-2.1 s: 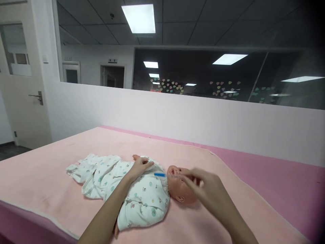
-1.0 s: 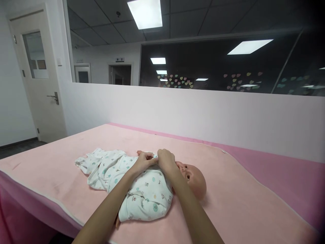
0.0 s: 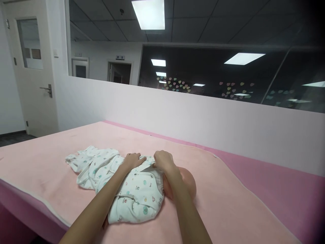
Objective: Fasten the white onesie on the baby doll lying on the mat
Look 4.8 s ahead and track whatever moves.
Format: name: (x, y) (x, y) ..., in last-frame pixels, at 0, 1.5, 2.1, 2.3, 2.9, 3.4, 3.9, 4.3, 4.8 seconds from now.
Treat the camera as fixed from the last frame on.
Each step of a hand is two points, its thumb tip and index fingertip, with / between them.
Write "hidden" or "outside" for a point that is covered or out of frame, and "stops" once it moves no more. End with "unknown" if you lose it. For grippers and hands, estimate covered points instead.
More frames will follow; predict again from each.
left hand: (145, 157)/(140, 159) (144, 160)/(141, 155) (144, 160)/(141, 155) (144, 160)/(141, 155) (144, 160)/(141, 155) (144, 159)/(141, 155) (144, 160)/(141, 155) (146, 159)/(146, 157) (152, 159)/(149, 165)
right hand: (156, 166)/(156, 162) (183, 164)/(181, 159) (185, 163)/(184, 157) (184, 163)/(178, 160) (183, 164)/(179, 161) (183, 165)/(182, 158) (183, 165)/(178, 164) (186, 162)/(178, 167) (157, 172)/(156, 179)

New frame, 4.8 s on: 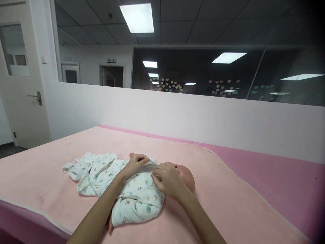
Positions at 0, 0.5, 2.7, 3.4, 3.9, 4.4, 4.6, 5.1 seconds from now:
left hand: (151, 160)/(149, 166) (151, 158)/(144, 166) (156, 170)/(156, 171) (152, 169)/(155, 169) (151, 175)/(155, 172) (151, 172)/(155, 171) (151, 170)/(154, 172) (151, 171)/(150, 173)
right hand: (156, 172)/(156, 179) (159, 165)/(155, 172) (188, 204)/(182, 198) (155, 175)/(149, 166) (155, 175)/(148, 169) (155, 173)/(150, 169) (155, 173)/(150, 170) (156, 174)/(151, 174)

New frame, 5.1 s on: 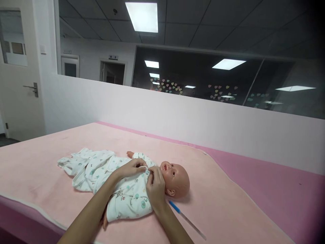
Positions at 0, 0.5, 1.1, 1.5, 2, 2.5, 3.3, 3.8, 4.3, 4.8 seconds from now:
left hand: (148, 169)/(147, 171) (148, 167)/(148, 168) (136, 165)/(136, 166) (135, 168)/(137, 167) (135, 166)/(136, 166) (135, 175)/(138, 170) (134, 172)/(135, 170) (134, 169)/(134, 171) (123, 171)/(123, 169) (121, 174)/(123, 170)
right hand: (153, 173)/(147, 172) (147, 173)/(144, 166) (151, 174)/(144, 171) (137, 170)/(137, 172) (138, 172)/(138, 175) (139, 169)/(139, 172) (140, 170)/(140, 174) (137, 171)/(137, 172) (131, 170)/(130, 170) (128, 169)/(128, 172)

